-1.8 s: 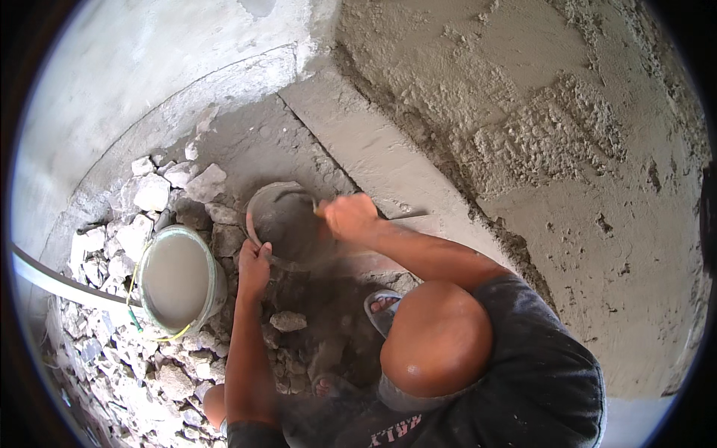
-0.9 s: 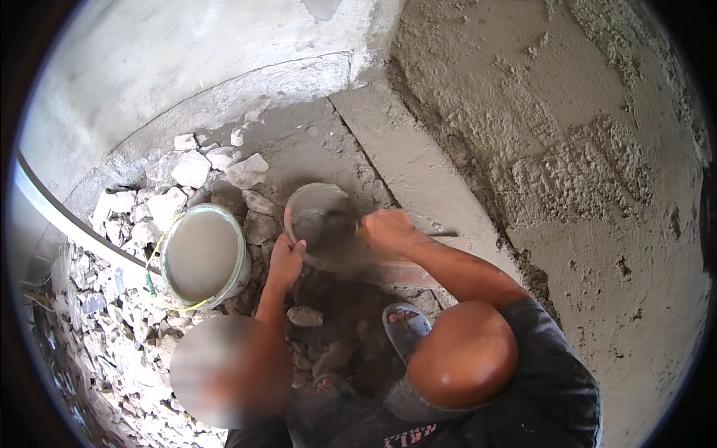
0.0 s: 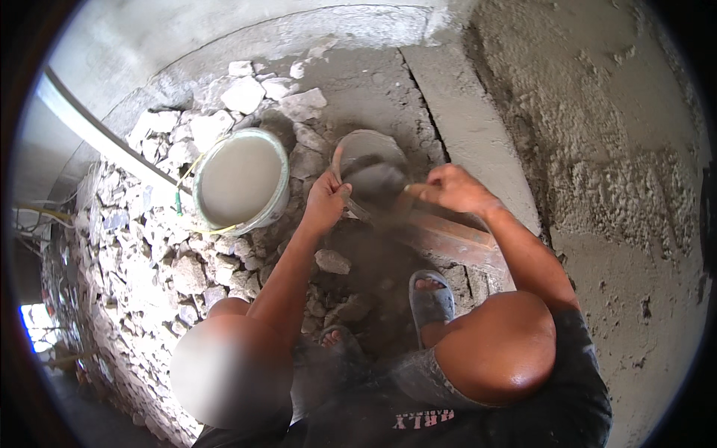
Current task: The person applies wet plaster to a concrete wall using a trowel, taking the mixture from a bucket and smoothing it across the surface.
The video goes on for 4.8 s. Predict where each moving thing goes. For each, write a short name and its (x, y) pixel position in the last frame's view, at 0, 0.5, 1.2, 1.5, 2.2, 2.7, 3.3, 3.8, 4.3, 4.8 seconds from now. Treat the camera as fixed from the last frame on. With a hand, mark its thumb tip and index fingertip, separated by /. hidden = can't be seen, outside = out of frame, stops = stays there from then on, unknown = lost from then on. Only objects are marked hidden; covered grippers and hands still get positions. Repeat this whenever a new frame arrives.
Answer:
small red plaster bucket: (371, 176) (369, 191) (338, 189) (328, 192) (357, 198) (400, 217) (363, 192) (351, 188) (367, 193) (401, 212)
pointed trowel with wooden handle: (387, 186) (377, 216) (377, 178) (276, 157) (606, 214) (428, 214) (400, 192) (275, 92) (695, 260) (427, 209)
left hand: (348, 183)/(338, 189) (342, 190)/(340, 166) (300, 202)/(286, 210) (285, 202)/(271, 211) (325, 207)/(313, 213) (362, 225)/(349, 235) (333, 206)/(319, 217) (308, 203)/(291, 211) (324, 208)/(311, 213) (360, 221)/(346, 229)
right hand: (424, 192)/(430, 192) (420, 223)/(432, 218) (438, 223)/(454, 205) (420, 218)/(444, 182) (603, 276)/(599, 282) (462, 224)/(469, 223) (460, 246)/(464, 234) (487, 232)/(504, 205) (665, 314)/(656, 318) (476, 233)/(470, 225)

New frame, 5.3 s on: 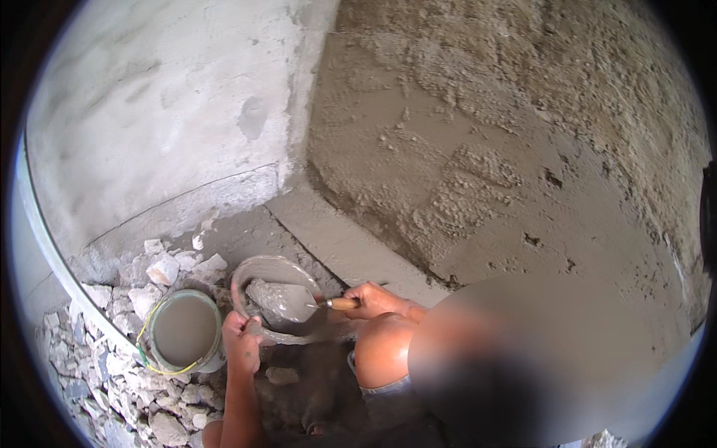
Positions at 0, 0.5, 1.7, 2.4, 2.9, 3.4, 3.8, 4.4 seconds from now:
small red plaster bucket: (277, 298) (269, 297) (291, 311) (292, 292) (288, 304) (281, 308) (273, 307) (274, 308)
pointed trowel with wooden handle: (294, 301) (251, 240) (310, 317) (346, 251) (630, 238) (524, 225) (584, 173) (606, 185)
left hand: (258, 319)/(249, 328) (243, 316)/(236, 324) (269, 325)/(261, 333) (255, 313)/(248, 318) (254, 322)/(247, 327) (252, 321)/(246, 326) stops
right hand: (349, 313)/(350, 307) (333, 262)/(342, 252) (342, 313)/(343, 310) (415, 287)/(417, 273) (630, 290)/(627, 296) (545, 253)/(553, 260) (596, 212)/(602, 216) (616, 231)/(625, 231)

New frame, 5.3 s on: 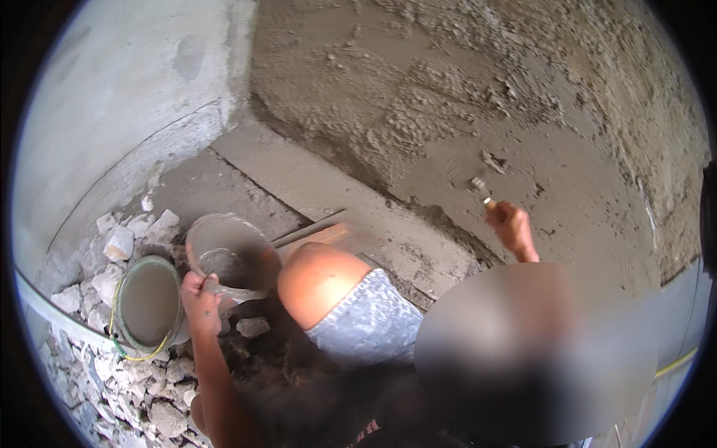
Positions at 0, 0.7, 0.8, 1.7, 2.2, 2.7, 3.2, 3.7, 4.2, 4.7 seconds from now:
small red plaster bucket: (232, 256) (233, 239) (230, 240) (135, 214) (137, 232) stops
pointed trowel with wooden handle: (473, 183) (244, 256) (241, 255) (143, 202) (120, 226) stops
rectangular wooden plastering float: (316, 237) hidden hidden (298, 256) (277, 231) (247, 229) (245, 194) (233, 232) (218, 230) (242, 223)
left hand: (213, 276)/(208, 282) (221, 257)/(215, 266) (219, 259)/(214, 267) (133, 235)/(128, 235) (135, 268)/(137, 269) (180, 256)/(184, 254) (223, 259)/(219, 259) (210, 256)/(203, 262) (171, 256)/(177, 268) (171, 260)/(175, 267)
right hand: (488, 217)/(494, 211) (281, 252)/(286, 247) (276, 250)/(282, 250) (314, 259)/(312, 247) (288, 231)/(292, 219) (251, 236)/(260, 228) (245, 185)/(251, 184) (242, 215)/(240, 227) (237, 241)/(239, 223) (252, 231)/(254, 220)

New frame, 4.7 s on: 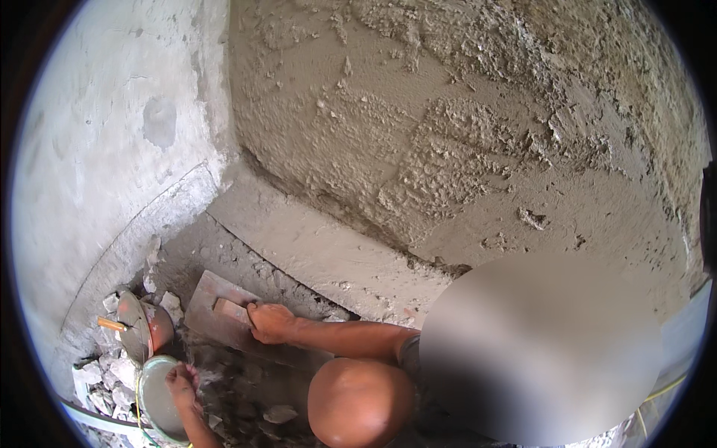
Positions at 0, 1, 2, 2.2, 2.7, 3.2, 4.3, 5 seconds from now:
rectangular wooden plastering float: (244, 319) (237, 308) (576, 164) (627, 217) (561, 110) (595, 121) (578, 116) (563, 127)
left hand: (179, 361)/(185, 368) (246, 326)/(251, 317) (130, 349)/(124, 340) (108, 384)/(94, 370) (114, 224)/(113, 219) (51, 334)/(50, 329) unknown
right hand: (257, 326)/(257, 312) (258, 327)/(256, 310) (560, 184)/(577, 182) (634, 219)/(642, 221) (543, 129)/(566, 125) (588, 123)/(607, 127) (566, 128)/(592, 128) (539, 147)/(559, 135)

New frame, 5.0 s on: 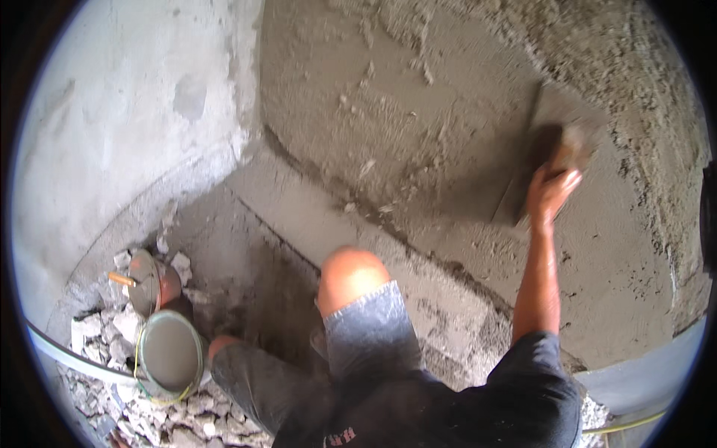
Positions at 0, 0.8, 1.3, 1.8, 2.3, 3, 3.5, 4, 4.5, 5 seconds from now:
rectangular wooden plastering float: (557, 151) (500, 153) (494, 174) (429, 219) (299, 261) (487, 107) (512, 158) (485, 180) (469, 190) (465, 192)
left hand: (95, 416)/(92, 415) (133, 435)/(121, 432) (106, 409)/(98, 410) (156, 346)/(156, 349) (166, 317)/(171, 320) (157, 321)/(157, 320) (169, 377)/(164, 376) (144, 379)/(144, 380) (129, 389)/(130, 393) (161, 361)/(162, 364)
right hand: (531, 167)/(552, 158) (472, 178)/(492, 170) (472, 194)/(491, 185) (434, 243)/(439, 223) (306, 270)/(306, 255) (480, 89)/(504, 85) (505, 170)/(530, 165) (467, 202)/(490, 191) (456, 212)/(471, 202) (455, 216)/(467, 205)

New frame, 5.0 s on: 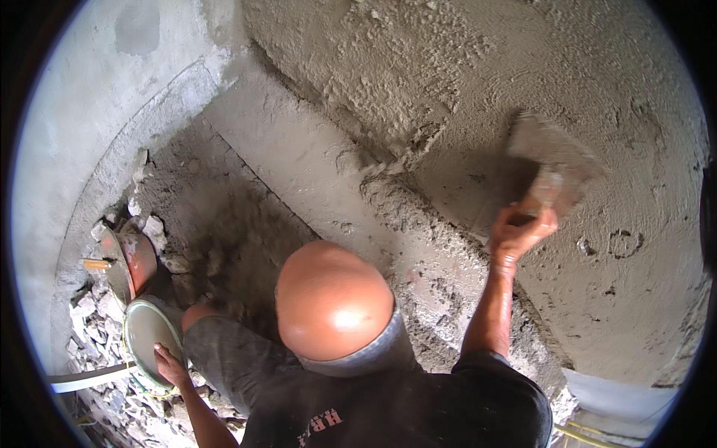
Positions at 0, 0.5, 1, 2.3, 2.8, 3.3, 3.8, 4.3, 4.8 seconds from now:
rectangular wooden plastering float: (543, 179) (528, 154) (558, 176) (533, 217) (499, 206) (456, 160) (631, 107) (562, 202) (467, 162)
right hand: (519, 206)/(543, 201) (492, 181)/(523, 178) (531, 197)/(558, 202) (529, 240)/(542, 216) (494, 225)/(506, 203) (440, 182)/(466, 160) (610, 106)/(663, 128) (536, 227)/(565, 219) (446, 183)/(479, 170)

